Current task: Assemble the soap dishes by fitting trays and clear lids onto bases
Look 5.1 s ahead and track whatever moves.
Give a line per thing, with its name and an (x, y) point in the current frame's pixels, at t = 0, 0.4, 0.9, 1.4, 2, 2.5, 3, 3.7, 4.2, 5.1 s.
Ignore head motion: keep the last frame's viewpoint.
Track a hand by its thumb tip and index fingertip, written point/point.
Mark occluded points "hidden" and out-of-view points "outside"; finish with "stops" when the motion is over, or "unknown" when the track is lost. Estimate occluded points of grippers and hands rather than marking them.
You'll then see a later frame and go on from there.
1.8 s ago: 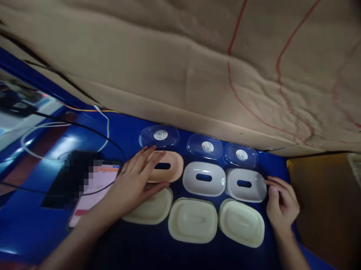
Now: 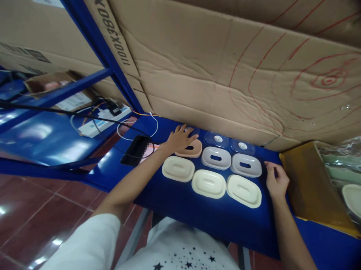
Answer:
peach slotted soap tray: (190, 148) (190, 148) (187, 146) (179, 164) (179, 163) (183, 160) stops
clear lid with sticker: (192, 131) (192, 131) (192, 131) (192, 131) (192, 131) (193, 133) (184, 151) (182, 162) stops
left hand: (196, 137)/(195, 131) (194, 146)/(195, 132) (183, 155)/(185, 134) (173, 178)/(179, 153) (176, 171)/(181, 151) (189, 143)/(193, 126) (177, 161)/(185, 141) (174, 172)/(185, 155) (174, 171)/(185, 155) (205, 171)/(218, 155)
right hand: (270, 165)/(265, 164) (250, 162)/(247, 157) (193, 156)/(190, 139) (187, 179)/(184, 159) (187, 178)/(184, 161) (199, 166)/(198, 148) (194, 168)/(191, 147) (194, 174)/(187, 161) (199, 173)/(191, 158) (225, 176)/(220, 155)

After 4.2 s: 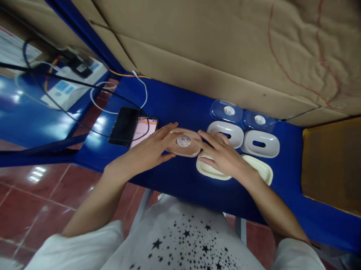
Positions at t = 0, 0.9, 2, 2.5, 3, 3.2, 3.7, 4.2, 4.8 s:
gray slotted soap tray: (226, 134) (231, 143) (226, 157) (224, 154) stops
clear lid with sticker: (227, 112) (227, 112) (227, 112) (227, 112) (228, 113) (223, 121) (223, 127) (222, 153) (221, 153)
left hand: (173, 152)/(185, 133) (210, 152)/(228, 133) (205, 165)/(224, 149) (204, 162)/(222, 146) (218, 124)/(228, 107) (215, 130)/(224, 115) (219, 138)/(223, 117) (219, 166)/(226, 142) (207, 163)/(222, 147)
right hand: (203, 153)/(194, 137) (234, 158)/(231, 133) (232, 169)/(230, 146) (230, 166)/(229, 143) (236, 161)/(239, 141) (236, 160)/(236, 141) (235, 154)/(236, 136) (227, 167)/(224, 149) (226, 169)/(219, 156)

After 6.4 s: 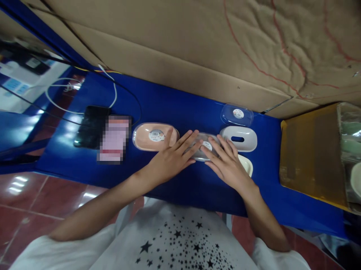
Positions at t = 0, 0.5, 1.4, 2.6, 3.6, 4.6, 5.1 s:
gray slotted soap tray: (202, 147) (200, 147) (199, 146) (207, 145) (205, 142) (200, 119) (200, 119)
gray slotted soap tray: (239, 139) (239, 139) (239, 139) (239, 139) (236, 137) (228, 163) (215, 152)
clear lid with sticker: (204, 146) (202, 144) (201, 145) (207, 142) (205, 141) (202, 118) (202, 118)
left hand: (194, 159)/(202, 141) (191, 158)/(200, 140) (190, 157)/(201, 141) (207, 157)/(220, 134) (206, 151)/(212, 135) (213, 172)/(224, 163) (203, 162)/(213, 153)
right hand: (208, 162)/(200, 146) (207, 162)/(198, 146) (206, 160)/(199, 146) (240, 150)/(243, 131) (236, 150)/(238, 133) (226, 178)/(229, 163) (218, 166)/(225, 140)

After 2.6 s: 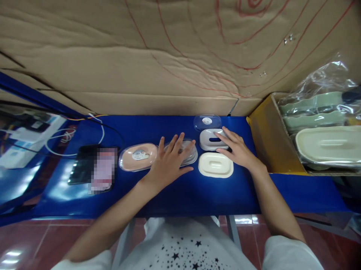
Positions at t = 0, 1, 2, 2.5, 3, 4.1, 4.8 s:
gray slotted soap tray: (184, 153) (183, 151) (174, 132) stops
gray slotted soap tray: (215, 140) (211, 140) (209, 164) (194, 158) (192, 156) (193, 154) (191, 153)
clear lid with sticker: (184, 151) (183, 149) (175, 131) stops
left hand: (190, 164)/(194, 141) (188, 159)/(189, 143) (199, 177)/(206, 166) (186, 170)/(192, 158) (188, 170)/(192, 153) (186, 169)/(192, 153) (185, 168)/(194, 159)
right hand: (218, 150)/(215, 133) (215, 151)/(212, 136) (213, 179)/(207, 163) (201, 169)/(197, 144) (202, 168)/(197, 145) (203, 167)/(192, 152) (213, 141)/(215, 124)

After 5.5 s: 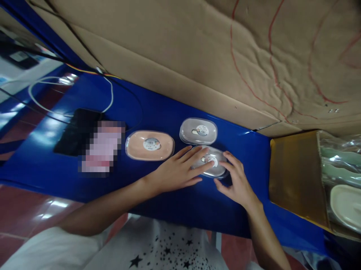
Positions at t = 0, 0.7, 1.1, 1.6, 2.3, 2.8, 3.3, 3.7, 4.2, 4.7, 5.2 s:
peach slotted soap tray: (149, 146) (149, 146) (149, 146) (149, 146) (149, 146) (159, 151) (168, 165) (165, 155) (174, 161) (184, 167) (184, 167)
gray slotted soap tray: (199, 132) (199, 132) (199, 132) (199, 132) (199, 132) (199, 132) (199, 132) (197, 130) (225, 144) (240, 154) (240, 154)
gray slotted soap tray: (209, 163) (209, 163) (209, 163) (208, 164) (223, 156) (231, 163) (256, 181) stops
clear lid with sticker: (151, 144) (151, 144) (151, 144) (151, 144) (151, 144) (158, 149) (168, 165) (164, 154) (173, 160) (179, 143) (185, 129)
clear lid with sticker: (200, 130) (200, 130) (200, 130) (200, 130) (200, 130) (200, 130) (200, 130) (199, 128) (226, 143) (241, 153) (241, 153)
clear lid with sticker: (211, 161) (210, 160) (210, 162) (210, 162) (225, 155) (233, 162) (258, 180) stops
left hand: (200, 177)/(213, 163) (199, 171)/(207, 155) (198, 171)/(208, 158) (197, 170)/(207, 160) (173, 160)/(183, 146) (158, 162)/(167, 147) (160, 178)/(172, 163) (158, 167)/(166, 151) (166, 173)/(177, 159) (174, 155)/(182, 137) (179, 139)/(185, 124)
right hand: (216, 178)/(217, 161) (216, 176)/(218, 159) (215, 180)/(220, 162) (214, 180)/(219, 162) (228, 172)/(235, 158) (231, 172)/(230, 158) (205, 165)/(205, 145) (201, 152)/(199, 133) (214, 152)/(213, 137) (188, 157)/(183, 130) (190, 138)/(186, 120)

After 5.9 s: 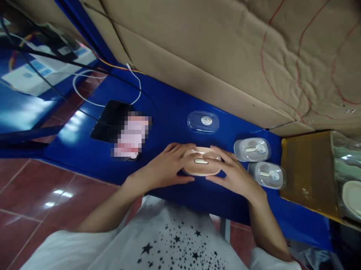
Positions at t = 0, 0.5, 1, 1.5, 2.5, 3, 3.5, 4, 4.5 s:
peach slotted soap tray: (201, 162) (203, 159) (201, 167) (201, 168) (202, 146) (194, 134) (190, 126) stops
gray slotted soap tray: (252, 150) (252, 150) (252, 150) (252, 150) (252, 150) (252, 150) (252, 150) (246, 150) (225, 161)
clear lid with sticker: (254, 149) (254, 149) (254, 149) (254, 149) (254, 149) (254, 149) (254, 149) (248, 149) (229, 154)
left hand: (192, 176)/(202, 156) (192, 171)/(204, 155) (190, 177)/(202, 163) (188, 178)/(198, 167) (192, 164)/(198, 148) (179, 145)/(188, 136) (178, 144)/(193, 134) (208, 158)/(218, 153) (218, 164)/(228, 149)
right hand: (208, 176)/(203, 159) (209, 174)/(205, 156) (208, 181)/(204, 161) (207, 183)/(205, 164) (207, 158)/(206, 140) (195, 147)/(197, 129) (217, 145)/(217, 127) (246, 159)/(245, 139) (226, 170)/(227, 144)

